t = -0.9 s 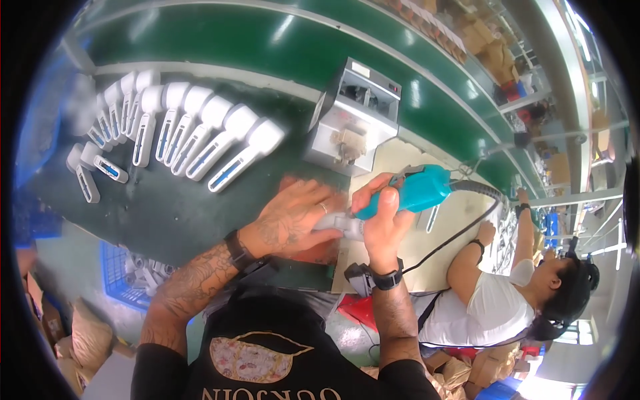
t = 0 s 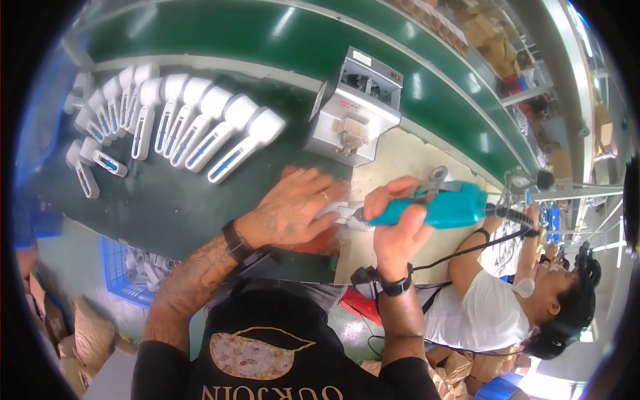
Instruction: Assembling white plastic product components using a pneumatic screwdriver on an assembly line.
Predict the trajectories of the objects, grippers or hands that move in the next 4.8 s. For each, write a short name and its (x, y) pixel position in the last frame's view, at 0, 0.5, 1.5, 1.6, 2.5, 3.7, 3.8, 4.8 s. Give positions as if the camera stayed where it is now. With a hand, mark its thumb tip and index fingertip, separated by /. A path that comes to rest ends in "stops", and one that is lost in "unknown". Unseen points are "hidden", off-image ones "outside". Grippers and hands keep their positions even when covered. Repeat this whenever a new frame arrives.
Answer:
teal pneumatic screwdriver: (435, 208) (418, 214) (421, 213) (439, 223) (431, 228) (422, 237) (423, 237) (418, 226)
white plastic handle component: (342, 213) (335, 211) (341, 216) (354, 235) (67, 178) hidden hidden hidden
bunch of several white plastic components: (105, 125) (105, 125) (105, 125) (105, 125) (105, 125) (103, 111) (105, 110) (114, 257)
left hand: (332, 216)/(338, 198) (331, 215)/(338, 196) (331, 226)/(342, 204) (329, 243)/(339, 228) (104, 160)/(75, 162) (125, 102)/(105, 106) (130, 99)/(108, 104) (120, 278)/(108, 271)
right hand: (418, 216)/(391, 183) (403, 221)/(381, 193) (405, 213)/(384, 199) (445, 221)/(414, 202) (435, 220)/(418, 202) (424, 228)/(404, 216) (424, 229)/(404, 217) (416, 216)/(397, 203)

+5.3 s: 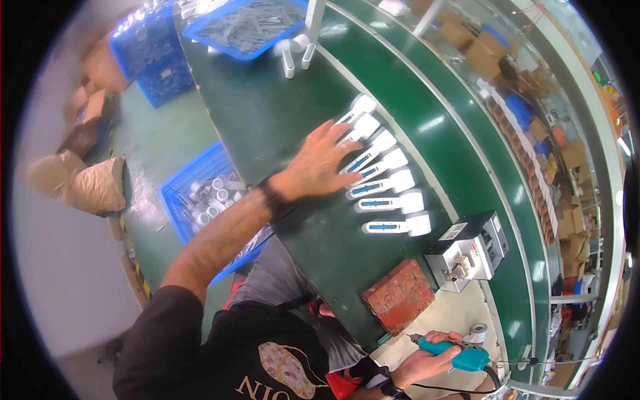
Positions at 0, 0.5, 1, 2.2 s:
bunch of four white plastic components: (368, 146) (362, 130) (251, 154) hidden
bunch of three white plastic components: (392, 203) (392, 203) (392, 203) (353, 210)
left hand: (353, 173)/(354, 149) (353, 157)/(350, 131) (245, 194)/(236, 168) (345, 235)/(337, 202)
right hand: (462, 350)/(452, 335) (459, 355)/(450, 339) (463, 344)/(453, 328) (461, 356)/(442, 347)

